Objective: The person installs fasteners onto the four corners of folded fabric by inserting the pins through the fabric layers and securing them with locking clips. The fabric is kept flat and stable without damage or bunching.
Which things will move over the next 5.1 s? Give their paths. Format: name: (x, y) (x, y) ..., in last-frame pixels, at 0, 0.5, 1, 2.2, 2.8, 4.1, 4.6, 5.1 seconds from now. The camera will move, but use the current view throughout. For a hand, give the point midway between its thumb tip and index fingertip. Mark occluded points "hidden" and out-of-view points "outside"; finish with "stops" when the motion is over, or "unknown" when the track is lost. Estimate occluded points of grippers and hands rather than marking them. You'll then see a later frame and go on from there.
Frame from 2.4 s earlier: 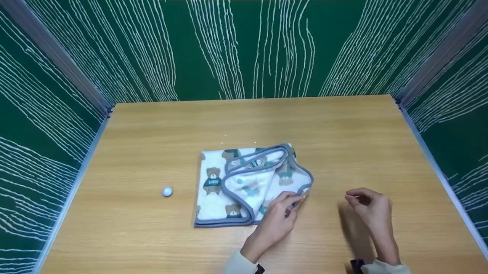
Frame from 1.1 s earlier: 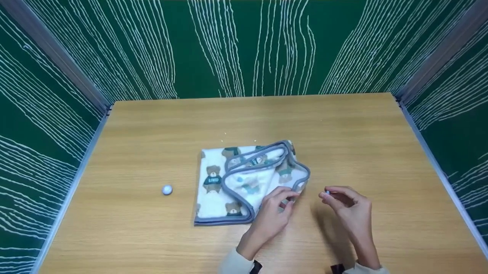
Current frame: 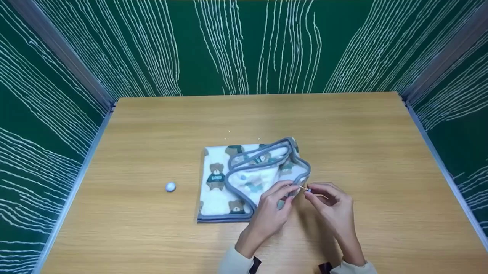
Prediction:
round pale blue locking clip: (170, 186) (170, 186) (170, 186) (170, 186) hidden (173, 186) (178, 187) (186, 180)
left hand: (305, 190) (310, 194) (309, 201) (235, 173) (199, 172) (185, 184) (190, 185) (200, 177)

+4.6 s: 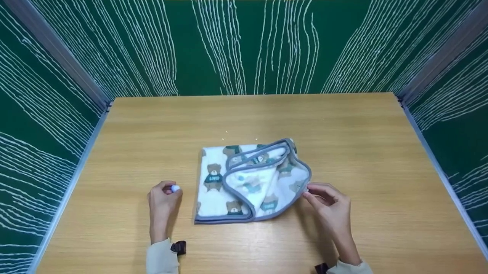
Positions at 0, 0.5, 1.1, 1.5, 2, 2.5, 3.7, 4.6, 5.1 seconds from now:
round pale blue locking clip: (175, 188) (183, 181) (206, 179) (220, 179) (237, 178) (255, 179) (287, 187) (292, 191) (282, 190)
left hand: (187, 186) (197, 178) (220, 175) (235, 176) (248, 176) (266, 178) (297, 187) (304, 189) (301, 188)
right hand: (315, 189) (314, 189) (315, 189) (316, 189) (315, 189) (313, 189) (310, 189) (309, 191) (302, 191)

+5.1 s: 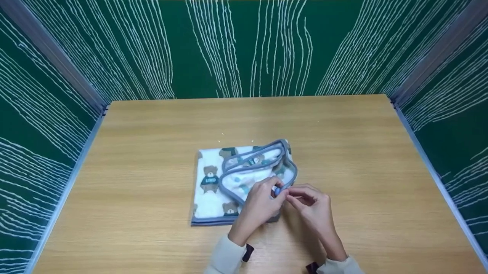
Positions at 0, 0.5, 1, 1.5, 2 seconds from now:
left hand: (296, 188) (265, 175) (247, 172) (242, 172) (276, 178)
right hand: (297, 191) (294, 192) (282, 194) (261, 204) (276, 185)

